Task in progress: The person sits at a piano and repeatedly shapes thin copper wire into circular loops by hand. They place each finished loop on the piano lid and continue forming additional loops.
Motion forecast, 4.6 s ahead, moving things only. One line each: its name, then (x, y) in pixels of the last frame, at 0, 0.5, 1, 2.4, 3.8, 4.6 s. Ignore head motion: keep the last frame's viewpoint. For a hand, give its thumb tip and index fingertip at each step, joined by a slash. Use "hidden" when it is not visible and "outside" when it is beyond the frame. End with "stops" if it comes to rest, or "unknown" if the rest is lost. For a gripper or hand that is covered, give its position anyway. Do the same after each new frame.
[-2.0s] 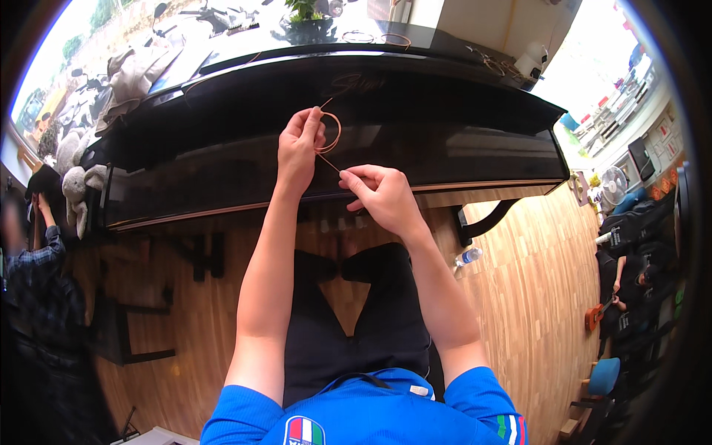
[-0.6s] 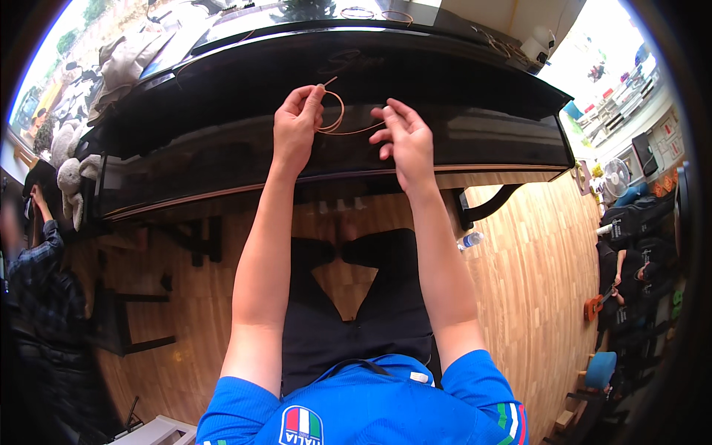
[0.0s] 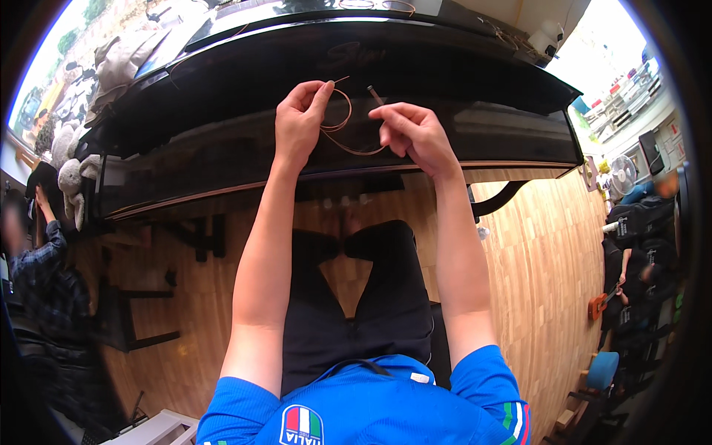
left hand: (330, 86)/(331, 87) (339, 94)/(341, 91) (340, 95)/(343, 94) (344, 98)/(345, 97) (327, 88)/(336, 85) (327, 93)/(331, 81)
right hand: (384, 112)/(370, 117) (350, 119)/(347, 107) (374, 86)/(368, 79) (352, 109)/(354, 107) (348, 107)/(337, 110) (382, 95)/(369, 100)

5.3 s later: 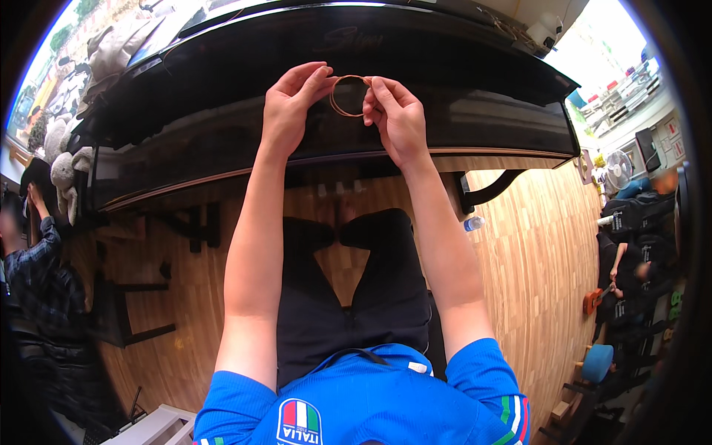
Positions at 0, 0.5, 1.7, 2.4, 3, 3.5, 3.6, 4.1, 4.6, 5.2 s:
thin copper wire: (350, 96) (353, 96) (366, 92) (362, 92) (360, 98) (356, 94) (356, 95) (350, 91) (338, 81) outside
left hand: (322, 72)/(324, 64) (336, 81)/(340, 74) (345, 90)/(346, 84) (327, 81)/(340, 81) (343, 102)/(344, 90) (343, 86)/(342, 77) (342, 85)/(343, 77) (334, 78)/(338, 73) (324, 74)/(324, 73) outside
right hand: (381, 81)/(365, 82) (386, 84)/(365, 82) (402, 77)/(387, 79) (395, 77)/(381, 76) (388, 80)/(375, 80) (388, 81)/(374, 80) (388, 81)/(374, 81) (379, 83)/(372, 75) (383, 61)/(377, 73) (384, 68)/(383, 82)

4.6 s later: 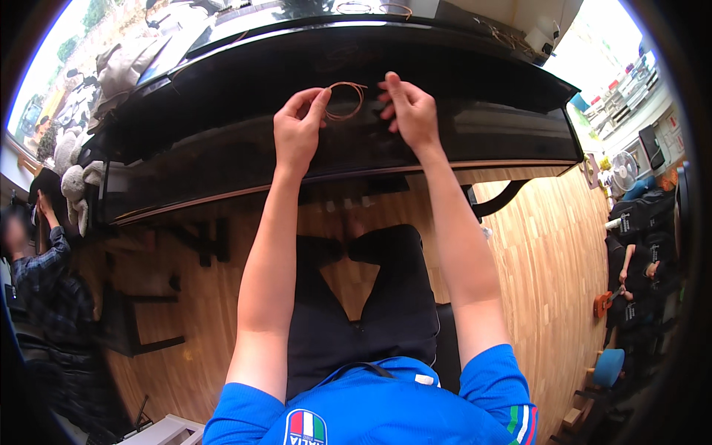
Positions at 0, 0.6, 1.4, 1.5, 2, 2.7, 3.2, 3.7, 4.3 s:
thin copper wire: (343, 100) (318, 3) (311, 6) stops
thin copper wire: hidden hidden hidden (209, 25) (309, 57) (246, 207) (374, 297) (371, 172) (364, 152)
left hand: (329, 94)/(329, 92) (301, 11)/(304, 17) (232, 3)/(232, 7) outside unknown
right hand: (385, 79)/(381, 91) (387, 86)/(386, 99) (382, 85)/(383, 100) (389, 86)/(389, 101) (387, 83)/(389, 99) (357, 289)/(340, 285) (425, 210)/(428, 229) (417, 159)/(419, 188) (358, 159)/(345, 161)

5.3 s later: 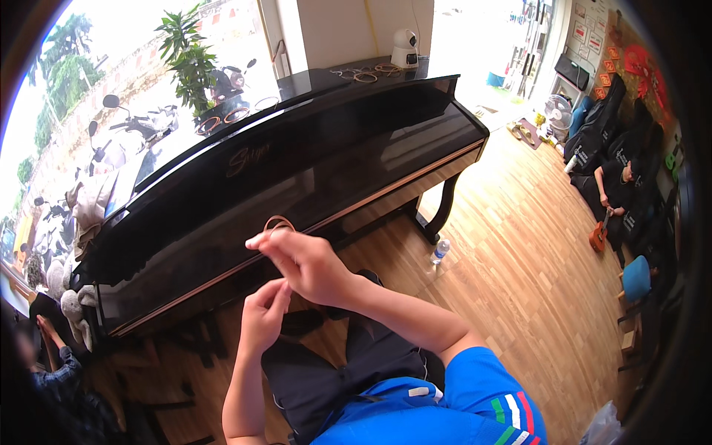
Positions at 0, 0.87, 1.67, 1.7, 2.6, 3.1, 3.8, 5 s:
thin copper wire: (278, 228) (270, 247) (264, 232) (263, 229) (261, 206) (264, 205) (254, 202) (259, 201)
left hand: (286, 285)/(292, 285) (302, 308)/(304, 310) (246, 216)/(257, 211) (245, 212)/(256, 209) (243, 195)/(257, 200) (249, 192)/(262, 199) (238, 194)/(250, 195) (245, 195)/(255, 193)
right hand: (269, 249)/(264, 244) (266, 286)/(260, 276) (265, 210)/(265, 229) (265, 207)/(265, 224) (266, 190)/(263, 194) (267, 189)/(264, 191) (268, 189)/(262, 189) (270, 199)/(262, 195)

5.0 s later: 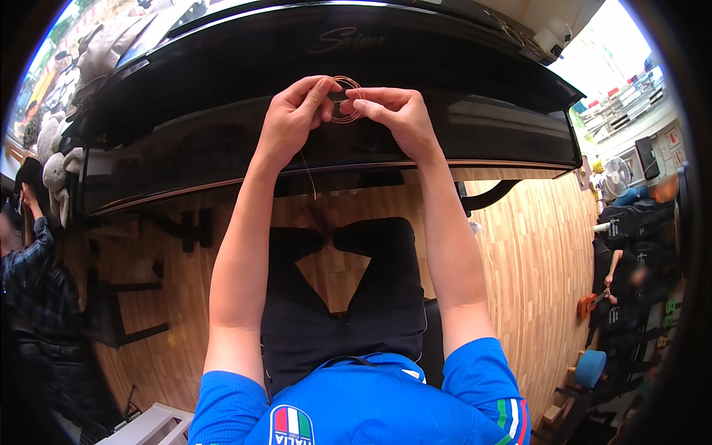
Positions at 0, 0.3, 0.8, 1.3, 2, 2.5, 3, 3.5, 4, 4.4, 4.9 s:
thin copper wire: (344, 99) (348, 98) (344, 94) (338, 91) (348, 96) (351, 98) (353, 89) (362, 74) (349, 78) (354, 73) (355, 79)
left hand: (328, 83)/(341, 87) (334, 87)/(345, 91) (324, 80)/(338, 84) (318, 77)/(334, 82) (333, 87)/(344, 93) (332, 86)/(345, 89) (329, 83)/(339, 82) (317, 88)/(335, 92) (326, 93)/(330, 85) stops
right hand: (361, 104)/(349, 94) (361, 105)/(350, 94) (364, 91)/(353, 87) (359, 90)/(352, 82) (359, 92)/(353, 82) (366, 93)/(358, 83) (372, 81)/(362, 88) (392, 71)/(378, 74) (379, 79)/(365, 83) (370, 81)/(361, 80) (371, 80)/(363, 81)

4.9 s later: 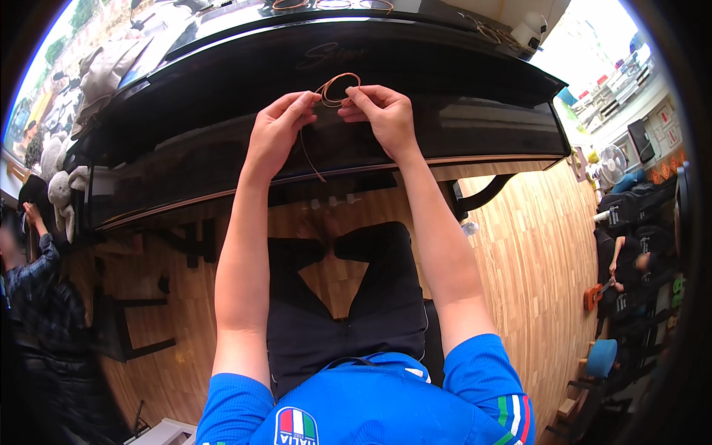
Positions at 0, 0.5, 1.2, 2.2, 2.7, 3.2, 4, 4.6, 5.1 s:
thin copper wire: (338, 90) (345, 109) (333, 98) (333, 91) (335, 91) (346, 97) (313, 95) (322, 92) (333, 107)
left hand: (304, 95)/(317, 93) (330, 124)/(341, 111) (323, 108)/(321, 104) (317, 91)/(313, 88) (325, 98)/(326, 94) (333, 120)/(338, 104) (318, 100)/(325, 96) (313, 94)/(324, 90) (316, 101)/(328, 102)
right hand: (353, 90)/(346, 92) (348, 96)/(343, 99) (347, 100)/(343, 102) (351, 94)/(345, 96) (354, 91)/(348, 90) (350, 94)/(348, 91) (336, 167)/(339, 128) (366, 124)/(369, 119) (371, 111)/(380, 113)

